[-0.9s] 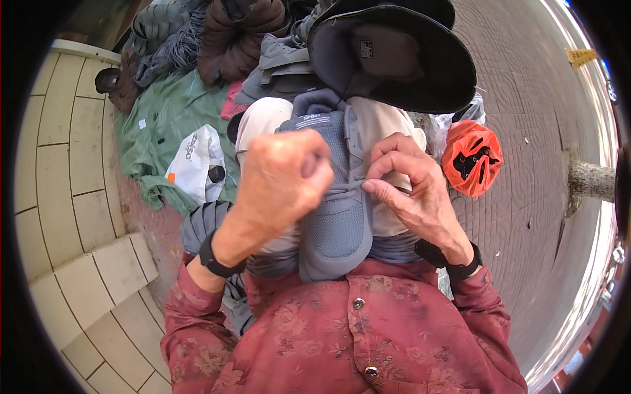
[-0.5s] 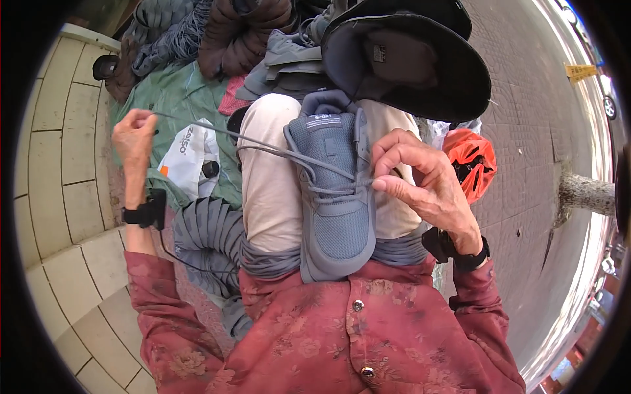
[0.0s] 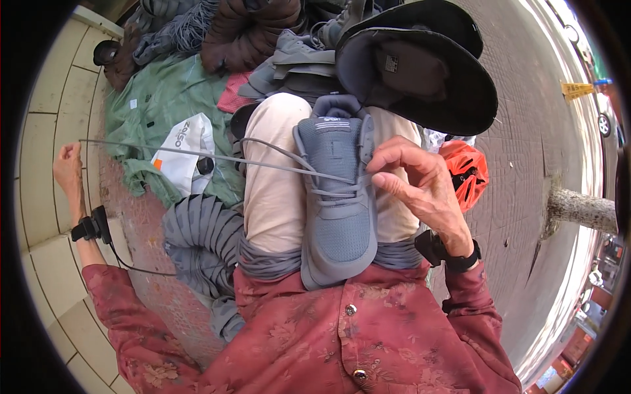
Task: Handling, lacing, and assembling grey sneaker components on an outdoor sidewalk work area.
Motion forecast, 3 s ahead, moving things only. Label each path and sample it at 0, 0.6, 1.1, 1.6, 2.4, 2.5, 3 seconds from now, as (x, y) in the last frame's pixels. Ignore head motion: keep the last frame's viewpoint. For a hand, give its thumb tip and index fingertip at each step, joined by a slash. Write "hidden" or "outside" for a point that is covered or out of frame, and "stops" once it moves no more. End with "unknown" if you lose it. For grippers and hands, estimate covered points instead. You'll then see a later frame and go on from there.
grey sneaker upper: (337, 192) (327, 208) (332, 214) (332, 214) (342, 211) stops
grey shoelace: (320, 175) (296, 147) (293, 150) (341, 181) (346, 173) stops
left hand: (75, 144)/(74, 149) (43, 139)/(45, 139) (60, 139)/(62, 140) (99, 158)/(102, 156) (313, 205)/(322, 192) (320, 205)/(327, 193) (323, 196)/(323, 189)
right hand: (373, 185)/(374, 176) (327, 193)/(325, 175) (310, 170)/(314, 166) (556, 159)/(555, 151) (564, 166)/(560, 148) (571, 163)/(566, 144) (564, 152)/(557, 136)

